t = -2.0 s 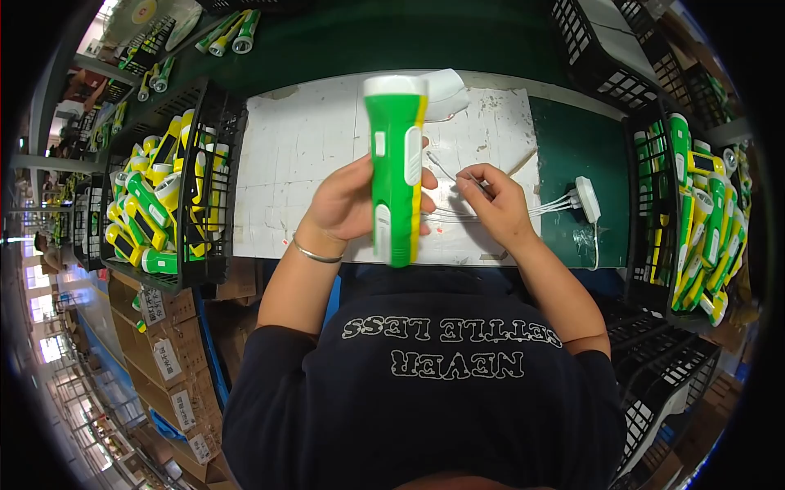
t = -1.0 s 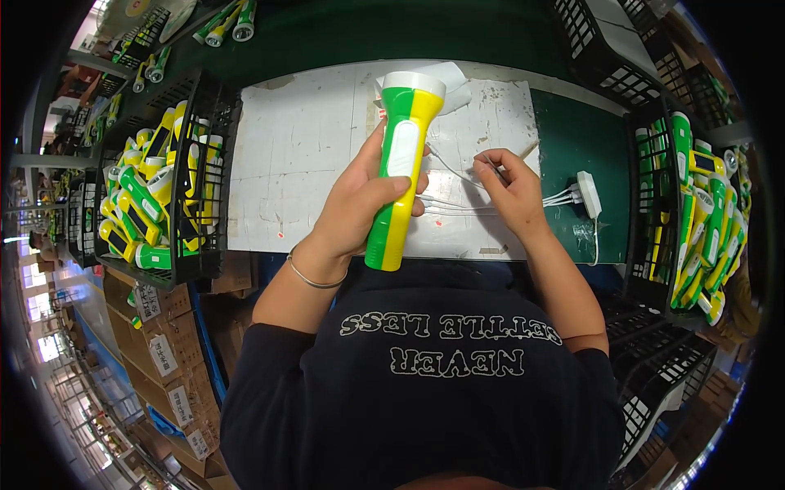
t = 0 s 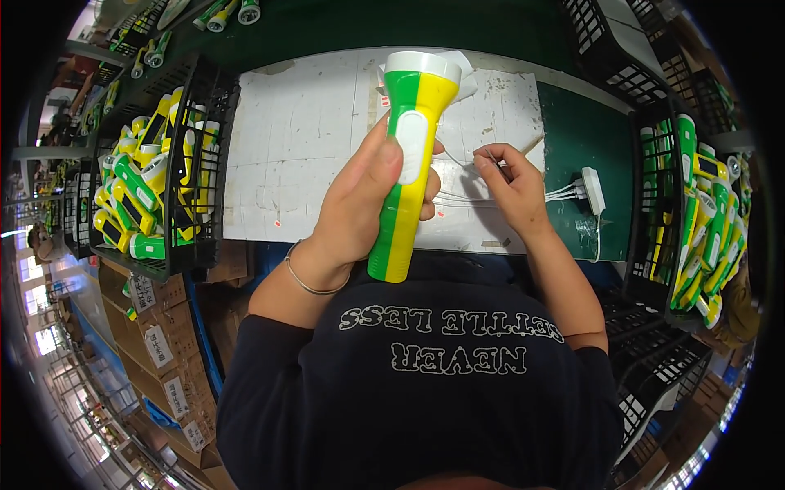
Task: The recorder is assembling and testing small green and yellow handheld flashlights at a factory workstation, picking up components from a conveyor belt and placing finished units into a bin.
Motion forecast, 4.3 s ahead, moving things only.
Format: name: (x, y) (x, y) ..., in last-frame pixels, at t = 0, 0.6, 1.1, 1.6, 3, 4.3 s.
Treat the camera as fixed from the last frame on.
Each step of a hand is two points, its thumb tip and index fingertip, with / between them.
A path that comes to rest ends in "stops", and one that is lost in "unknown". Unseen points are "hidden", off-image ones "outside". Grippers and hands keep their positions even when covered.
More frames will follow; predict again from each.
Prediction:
green and yellow flashlight: (408, 165) (433, 173) (436, 174) (440, 197) (343, 124) (397, 184)
thin metal tool: (500, 167) (475, 159) (496, 148) (526, 124) (498, 127) (486, 139)
left hand: (400, 144)/(421, 111) (414, 150)/(433, 112) (409, 144)/(439, 120) (412, 157)/(465, 154) (304, 115)/(332, 82) (371, 137)/(430, 160)
right hand: (479, 164)/(477, 159) (435, 199)/(456, 181) (473, 169)/(480, 170) (495, 153)/(466, 115) (482, 130)/(468, 132) (472, 147)/(461, 145)

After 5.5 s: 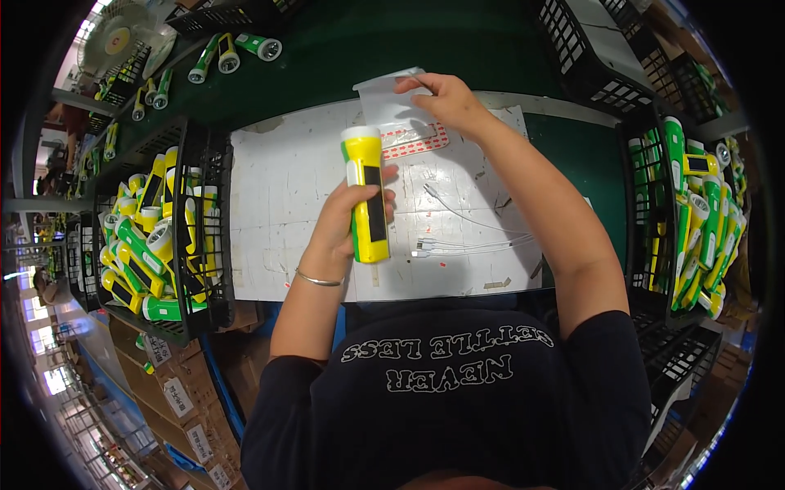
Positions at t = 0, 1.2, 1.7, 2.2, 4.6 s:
green and yellow flashlight: (367, 194) (349, 162) (347, 161) (350, 162) hidden
thin metal tool: (422, 83) (381, 130) (380, 126) (383, 119) (443, 140)
curled white paper sheet: (395, 98) (407, 108) (407, 104) (411, 92) (406, 134)
left hand: (372, 188)/(380, 164) (345, 152)/(364, 136) (344, 153)/(358, 131) (350, 153)/(362, 135) (79, 277)/(66, 274)
right hand: (415, 99)/(400, 92) (386, 138)/(371, 128) (388, 136)/(372, 128) (369, 133)/(373, 133) (436, 141)/(435, 152)

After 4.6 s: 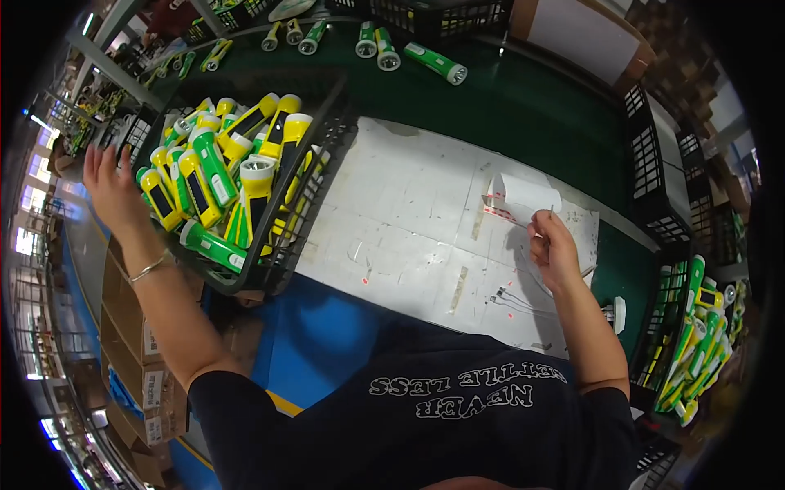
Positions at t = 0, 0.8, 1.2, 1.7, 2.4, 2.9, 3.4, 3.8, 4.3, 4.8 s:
green and yellow flashlight: (435, 64) (476, 66) (536, 221) (536, 248) (550, 260) (540, 256) (538, 277) (516, 278) (504, 242) (530, 244)
thin metal tool: (548, 217) (557, 277) (564, 296) hidden hidden (553, 274) (548, 266) (545, 261) (541, 255) (558, 255)
left hand: (126, 158)/(113, 144) (473, 81)/(469, 62) (540, 188)/(549, 204) (546, 214)/(553, 231) (557, 229)/(557, 234) (544, 229)/(545, 228) (522, 292)/(535, 261) (483, 305)/(501, 271) (503, 280)/(496, 225) (506, 274)/(521, 223)
right hand: (543, 215)/(537, 223) (541, 275)/(537, 276) (549, 294)/(543, 293) (648, 431)/(630, 425) (551, 292)/(558, 290) (533, 283)/(548, 287) (556, 297)/(558, 249) (542, 301)/(547, 249) (527, 257)/(527, 255) (541, 258)/(537, 259)

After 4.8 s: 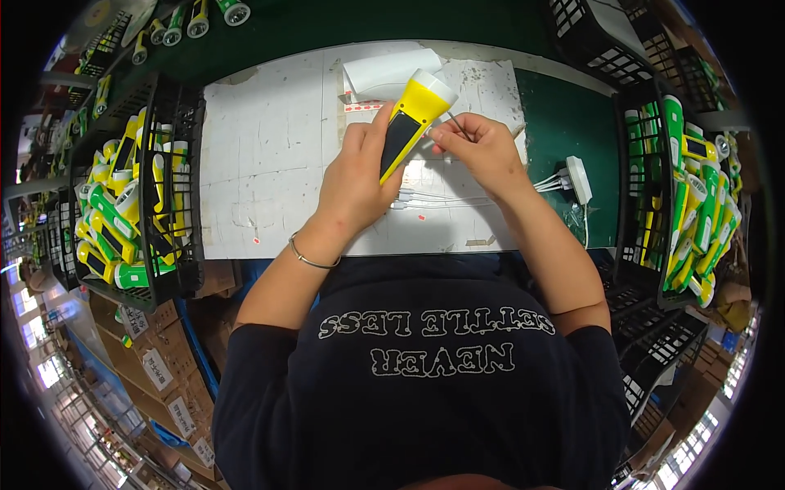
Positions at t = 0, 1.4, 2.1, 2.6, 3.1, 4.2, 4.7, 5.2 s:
green and yellow flashlight: (408, 126) (127, 126) (135, 139) stops
green and yellow flashlight: (232, 10) (232, 10) (241, 3) (380, 95) (416, 134) (462, 178) (485, 217) (442, 207)
thin metal tool: (459, 125) (454, 154) (474, 158) hidden hidden hidden hidden hidden
white charging cable: (446, 149) (432, 162) (467, 183) stops
left hand: (398, 172)/(386, 106) (141, 110)/(123, 110) (243, 9)/(233, 9) (333, 39)/outside (405, 91)/(433, 106) (457, 214)/(469, 157) (472, 238)/(506, 181) (444, 123)/(461, 118)
right hand: (433, 136)/(434, 139) (431, 163)/(429, 149) (449, 163)/(447, 149) (440, 158)/(418, 133) (417, 198)/(418, 190) (434, 232)/(436, 194) (440, 229)/(433, 189) (423, 266)/(410, 260)

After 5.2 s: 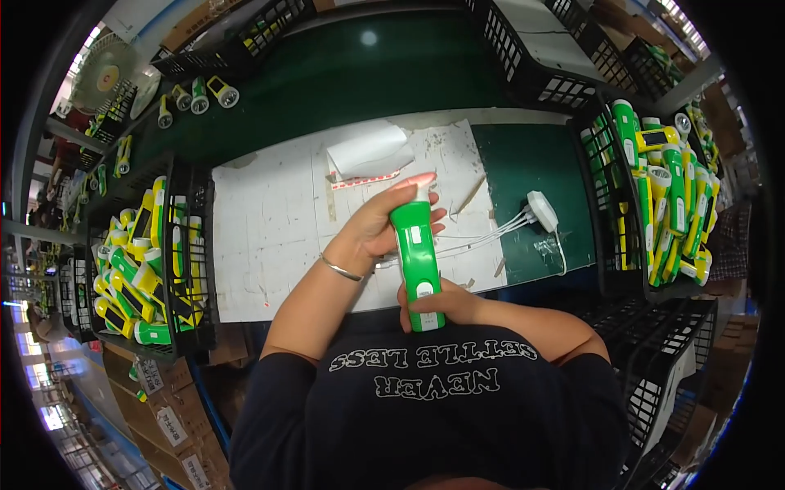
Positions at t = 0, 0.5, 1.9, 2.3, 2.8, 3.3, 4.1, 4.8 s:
green and yellow flashlight: (417, 257) (413, 256) (381, 211) (386, 209) (400, 221) (369, 219) (385, 196) (251, 195)
thin metal tool: hidden hidden hidden (419, 212) (442, 191) (436, 189) (428, 186) (418, 213)
white charging cable: (460, 238) (460, 238) (460, 238) hidden hidden hidden (441, 221) (423, 232)
left hand: (410, 188)/(428, 181) (431, 202)/(429, 197) (359, 172)/(383, 176) (382, 184)/(391, 177) (401, 244)/(395, 207) (376, 263)/(369, 220) (380, 237)/(366, 186) (276, 226)/(233, 188)
right hand: (408, 310)/(399, 308) (394, 306)/(396, 312) (419, 290)/(430, 286) (396, 238)/(427, 232) (427, 232)/(416, 181) (399, 226)/(399, 191) (407, 205)/(410, 210) (407, 228)/(412, 230)

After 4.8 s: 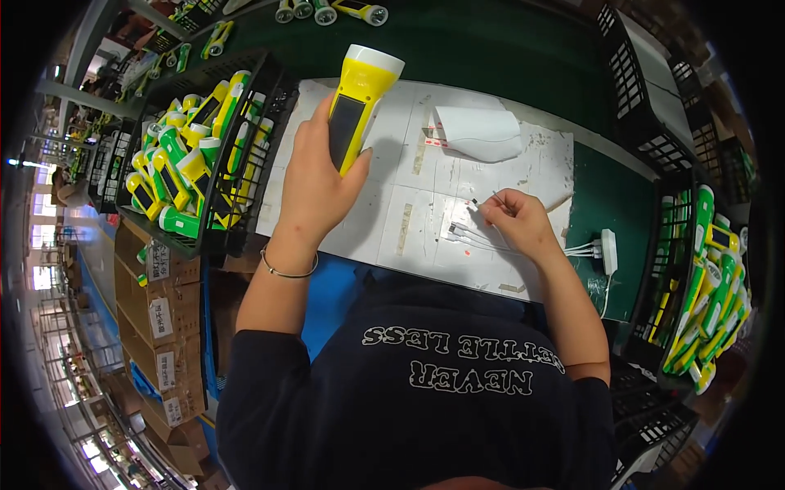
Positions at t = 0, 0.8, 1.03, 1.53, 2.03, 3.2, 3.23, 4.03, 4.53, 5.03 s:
green and yellow flashlight: (353, 113) (119, 242) (80, 217) (96, 331) (87, 161) hidden hidden hidden hidden hidden
green and yellow flashlight: (361, 11) (361, 11) (361, 11) (361, 11) (361, 11) (435, 1) outside (484, 177) (481, 181) (474, 186)
thin metal tool: (500, 201) (494, 209) (493, 211) (495, 225) (495, 223) (506, 226) (505, 223) hidden hidden hidden
white charging cable: (493, 220) (479, 219) (476, 220) (476, 219) (475, 223) hidden hidden hidden hidden hidden
left hand: (365, 155)/(336, 100) (125, 238)/(96, 160) (71, 243)/(60, 163) (115, 241)/(77, 247) (117, 156)/(105, 165) (407, 20)/(407, 2) (418, 17)/(417, 1) (489, 135)/(504, 164) (480, 139)/(495, 157) (495, 164)/(495, 162)
right hand: (485, 211)/(487, 214) (478, 213)/(481, 214) (478, 219)/(479, 220) (477, 225)/(478, 226) (477, 225)/(476, 229) (487, 222)/(482, 222) (487, 220)/(483, 221) (527, 229)/(522, 232) (480, 258)/(497, 257) (494, 203)/(521, 222)

